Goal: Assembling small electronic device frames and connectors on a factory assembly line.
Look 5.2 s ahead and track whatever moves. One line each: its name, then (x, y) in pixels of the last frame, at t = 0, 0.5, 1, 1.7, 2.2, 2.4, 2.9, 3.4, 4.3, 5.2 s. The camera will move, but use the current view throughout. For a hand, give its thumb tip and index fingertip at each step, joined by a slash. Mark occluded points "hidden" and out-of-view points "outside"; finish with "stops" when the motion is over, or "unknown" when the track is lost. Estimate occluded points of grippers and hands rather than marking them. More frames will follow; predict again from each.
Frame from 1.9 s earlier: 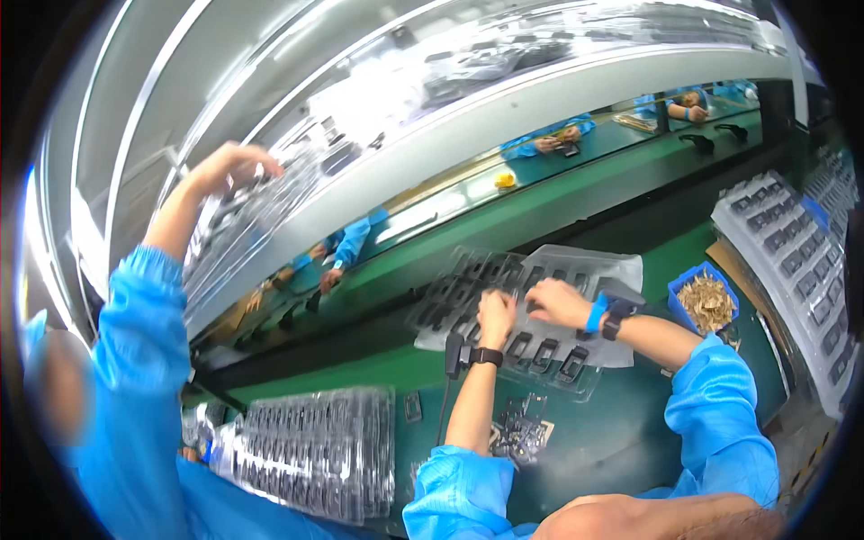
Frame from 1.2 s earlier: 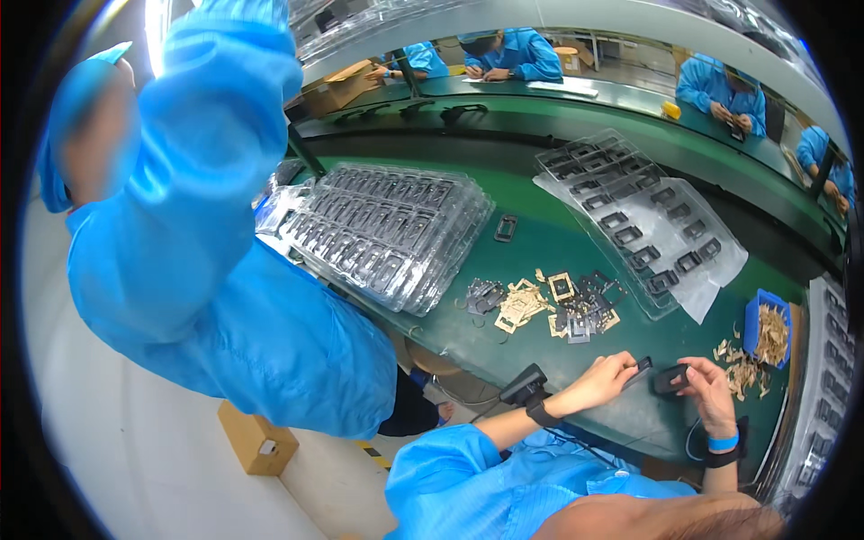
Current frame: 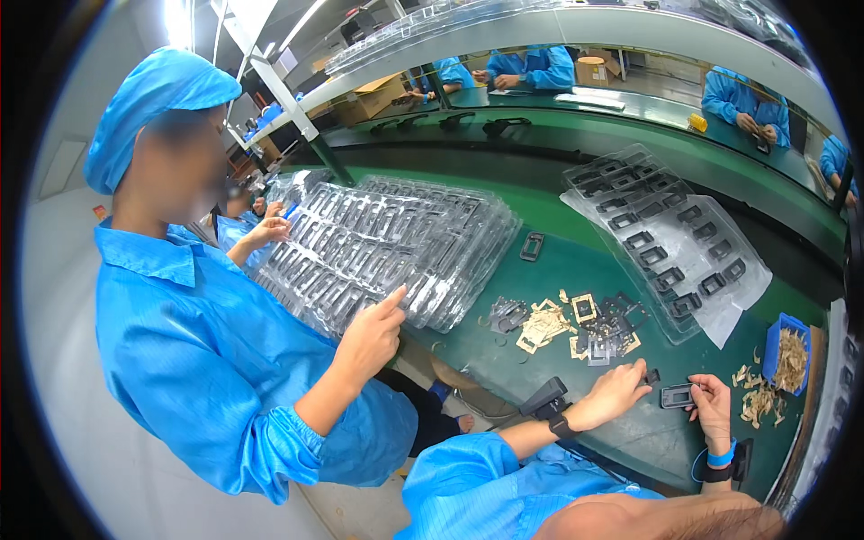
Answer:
black plastic device frame: (649, 378) (644, 387) (653, 372) (649, 374) (656, 359) stops
black plastic device frame: (679, 396) (686, 395) (691, 394) (689, 396) (675, 409) (658, 415) (651, 410) (654, 408) hidden (663, 401)
thin black adhesive gasket: hidden hidden hidden hidden hidden hidden (600, 362) (598, 363) (621, 357) (632, 408)
left hand: (645, 388)/(640, 374) (631, 373)/(628, 364) (655, 391)/(660, 367) (608, 359)/(611, 339) (653, 395)/(667, 363) (643, 379)/(650, 348) (596, 356)/(596, 345) (596, 352)/(593, 343) (611, 359)/(616, 347) (614, 407)/(621, 395)
right hand: (692, 387)/(690, 381) (697, 387)/(697, 380) (702, 387)/(702, 380) (704, 388)/(702, 385) (690, 397)/(689, 397) (676, 404)/(675, 404) (670, 407)/(674, 398) (651, 428)/(658, 397) (622, 370)/(626, 346) (650, 421)/(650, 411)

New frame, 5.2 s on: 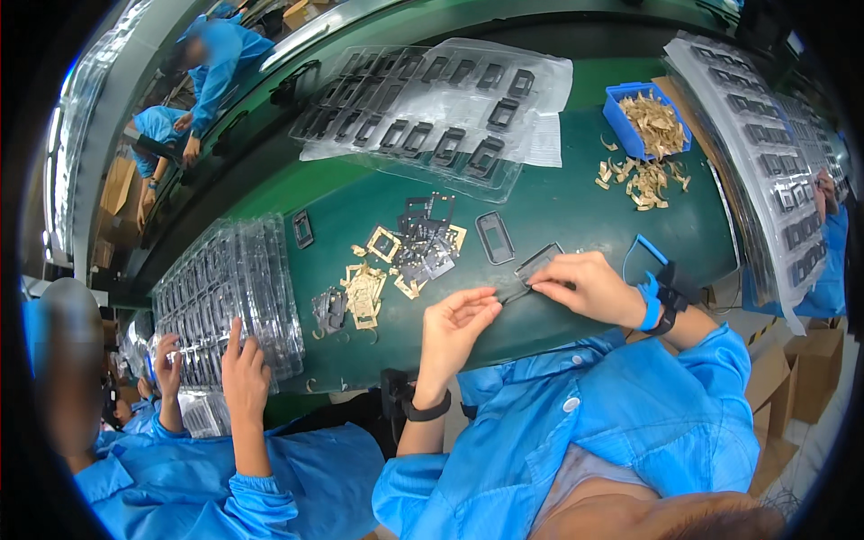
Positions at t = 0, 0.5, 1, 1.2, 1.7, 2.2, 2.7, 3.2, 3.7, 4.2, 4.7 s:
black plastic device frame: (539, 262) (539, 266) (536, 210) stops
thin black adhesive gasket: (513, 292) (527, 318) (521, 294) (535, 285) (537, 297) (547, 294) (557, 283) (544, 281) stops
left hand: (494, 306)/(492, 287) (509, 320)/(511, 304) (503, 303)/(502, 289) (515, 305)/(517, 293) (537, 318)/(530, 313) (540, 309)/(532, 308) (540, 306)/(530, 306) (216, 252)/(186, 258) (212, 266)/(205, 277) (540, 301)/(533, 295) (536, 300)/(526, 301)
right hand: (541, 290)/(534, 281) (562, 295)/(550, 267) (544, 281)/(532, 257) (554, 289)/(549, 280) (560, 306)/(562, 301) (559, 303)/(565, 297) (557, 301)/(565, 294) (560, 295)/(568, 287) (560, 288)/(565, 278) (559, 291)/(567, 283) (559, 291)/(567, 286)

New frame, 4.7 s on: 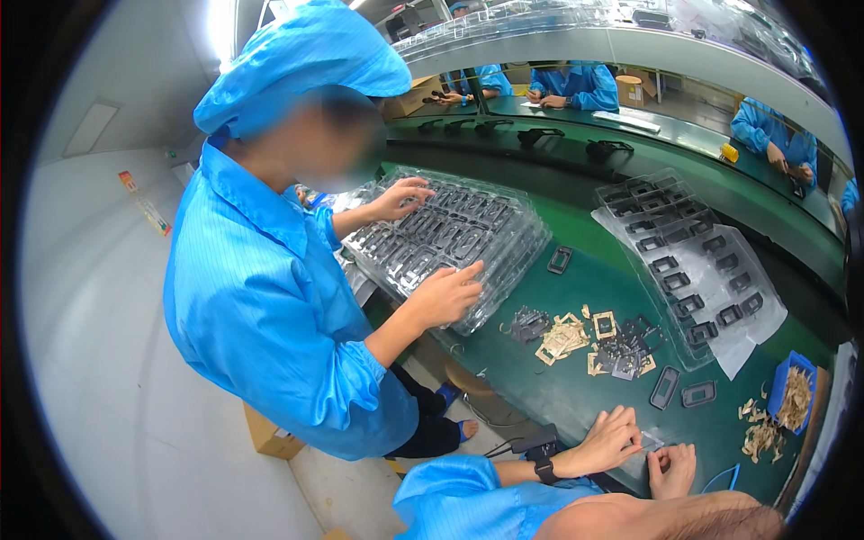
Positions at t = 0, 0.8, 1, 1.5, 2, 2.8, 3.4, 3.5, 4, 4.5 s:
thin black adhesive gasket: (652, 440) (652, 444) (651, 447) (649, 442) (643, 446) (634, 445) stops
right hand: (651, 459)/(659, 460) (651, 458)/(667, 461) (655, 459)/(670, 462) (659, 452)/(669, 444) (659, 444)/(664, 442) (643, 449)/(648, 439) (655, 445)/(659, 440) stops

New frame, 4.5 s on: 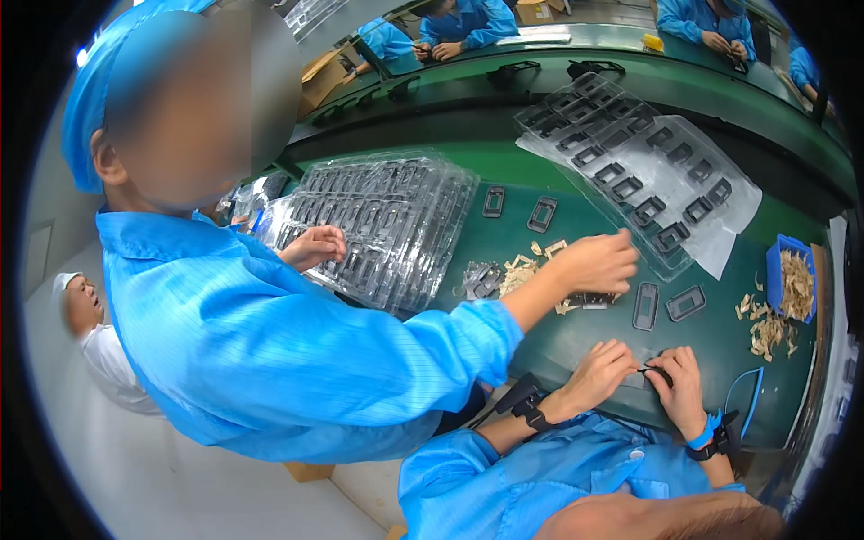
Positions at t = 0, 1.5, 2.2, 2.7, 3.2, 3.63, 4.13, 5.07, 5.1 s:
thin black adhesive gasket: (637, 377) (638, 374) (633, 377) (647, 361) (640, 366) (644, 352) (647, 340) (649, 330) (650, 330)
left hand: (631, 372)/(634, 366) (611, 389)/(627, 367) (601, 377)/(625, 363) (628, 359)/(640, 348) (626, 363)/(631, 358) (632, 369)/(637, 355) (649, 359)/(652, 347) (647, 349)/(653, 347) (647, 349)/(653, 347)
right hand: (653, 373)/(658, 367) (657, 396)/(651, 372) (654, 372)/(654, 365) (647, 366)/(631, 369) (663, 356)/(660, 344) (657, 356)/(659, 351) (662, 352)/(667, 349) (661, 360)/(661, 343) (661, 360)/(662, 343)

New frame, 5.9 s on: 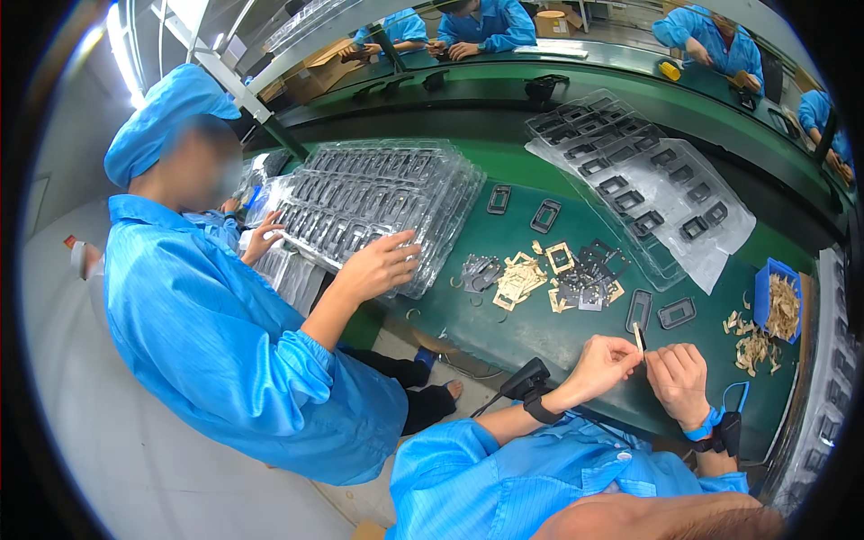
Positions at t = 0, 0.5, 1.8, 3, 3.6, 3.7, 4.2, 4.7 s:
thin black adhesive gasket: (640, 339) (650, 353) (631, 379) (673, 341) (669, 349) (670, 350) (664, 353) (662, 346)
left hand: (639, 356)/(639, 359) (641, 369)/(641, 373) (625, 367)/(620, 383) (659, 352)/(665, 346) (651, 366)/(657, 363) (650, 366)/(657, 363) (649, 366)/(652, 366) (645, 354)/(651, 356)
right hand: (653, 365)/(653, 354) (661, 369)/(663, 364) (645, 383)/(643, 344) (748, 367)/(748, 358) (664, 372)/(669, 366) stops

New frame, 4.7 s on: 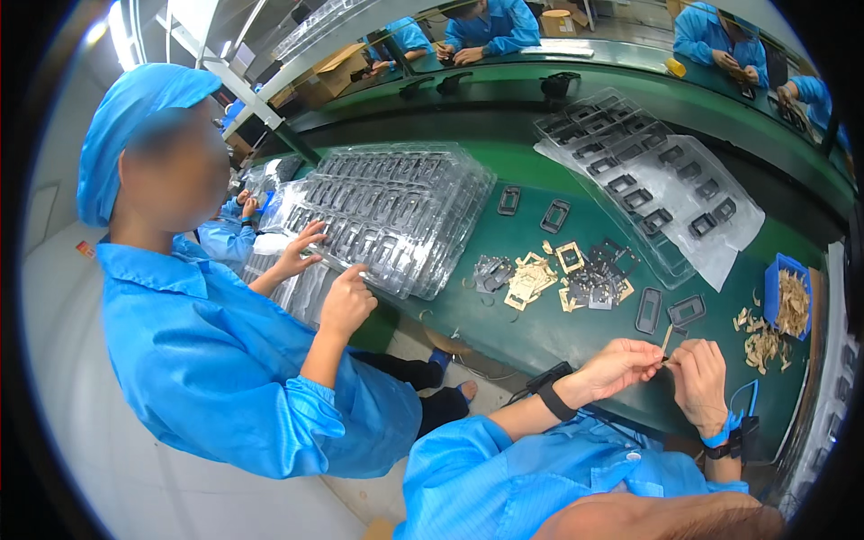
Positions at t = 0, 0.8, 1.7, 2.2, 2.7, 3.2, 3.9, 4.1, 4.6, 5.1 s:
black plastic device frame: (648, 310) (648, 310) (648, 310) (648, 310) (645, 333) (642, 375) stops
thin black adhesive gasket: (672, 344) (664, 409) (651, 422) (666, 385) (668, 382) (669, 382) (640, 384) stops
left hand: (656, 352)/(662, 355) (646, 399)/(648, 394) (642, 414)/(650, 405) (594, 321)/(596, 314) (629, 346)/(633, 337) (620, 392)/(640, 350) (618, 398)/(621, 374) (618, 398)/(616, 386) (615, 402)/(629, 384) (615, 402)/(633, 383)
right hand: (672, 366)/(677, 360) (673, 385)/(675, 378) (669, 404)/(676, 398) (679, 384)/(679, 388) (682, 385)/(680, 389) (684, 382)/(683, 389) (657, 386)/(658, 393) stops

